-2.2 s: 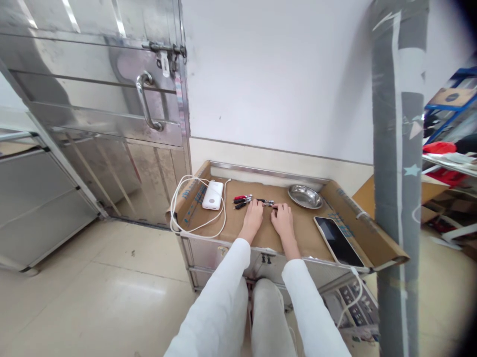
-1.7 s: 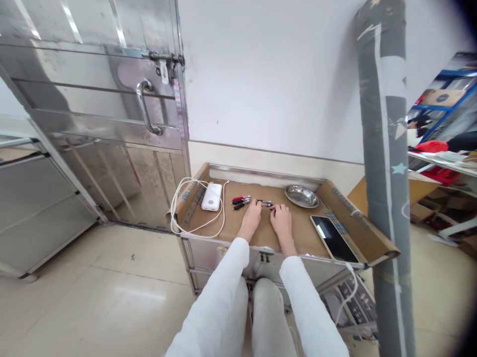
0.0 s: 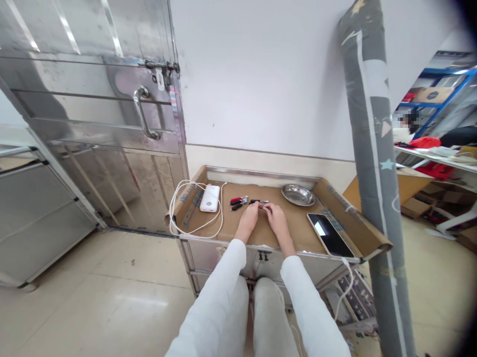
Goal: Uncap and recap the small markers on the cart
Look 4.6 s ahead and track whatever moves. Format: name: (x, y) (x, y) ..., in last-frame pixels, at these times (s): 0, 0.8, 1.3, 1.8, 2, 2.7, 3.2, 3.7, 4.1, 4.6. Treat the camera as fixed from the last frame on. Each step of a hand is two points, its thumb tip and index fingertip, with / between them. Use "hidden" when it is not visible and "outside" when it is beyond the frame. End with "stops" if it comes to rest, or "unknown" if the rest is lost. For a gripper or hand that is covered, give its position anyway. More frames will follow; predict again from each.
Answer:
left hand: (258, 209)/(263, 207) (255, 209)/(259, 204) (257, 210)/(260, 205) (260, 210)/(257, 208) (258, 208)/(257, 207) (256, 208)/(260, 206) (257, 208)/(259, 205) (255, 208)/(256, 206) (255, 210)/(256, 208) (251, 209)/(250, 205)

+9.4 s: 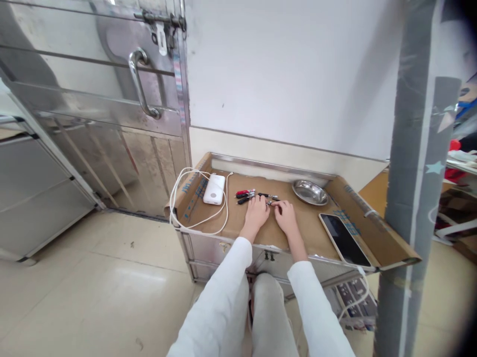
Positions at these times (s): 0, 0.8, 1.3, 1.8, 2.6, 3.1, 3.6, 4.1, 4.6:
left hand: (266, 206)/(266, 203) (271, 206)/(270, 203) (271, 200)/(271, 196) (267, 195)/(266, 191) (268, 198)/(267, 195) (268, 203)/(267, 202) (267, 204)/(266, 204) (267, 203)/(264, 203) (270, 206)/(270, 206)

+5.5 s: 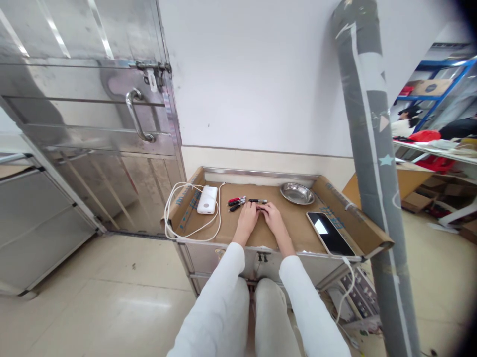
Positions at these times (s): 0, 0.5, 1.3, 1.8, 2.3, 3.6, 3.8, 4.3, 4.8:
left hand: (258, 211)/(257, 210) (253, 210)/(253, 209) (248, 203)/(250, 204) (242, 202)/(245, 205) (244, 203)/(247, 207) (253, 209)/(255, 209) (253, 209)/(252, 207) (256, 210)/(256, 210) (256, 211)/(258, 210)
right hand: (262, 210)/(256, 207) (265, 210)/(258, 208) (267, 211)/(261, 212) (267, 211)/(261, 212) (267, 212)/(261, 213) (265, 212)/(264, 210) (266, 212)/(265, 211) (264, 211)/(262, 210) (263, 212)/(260, 211)

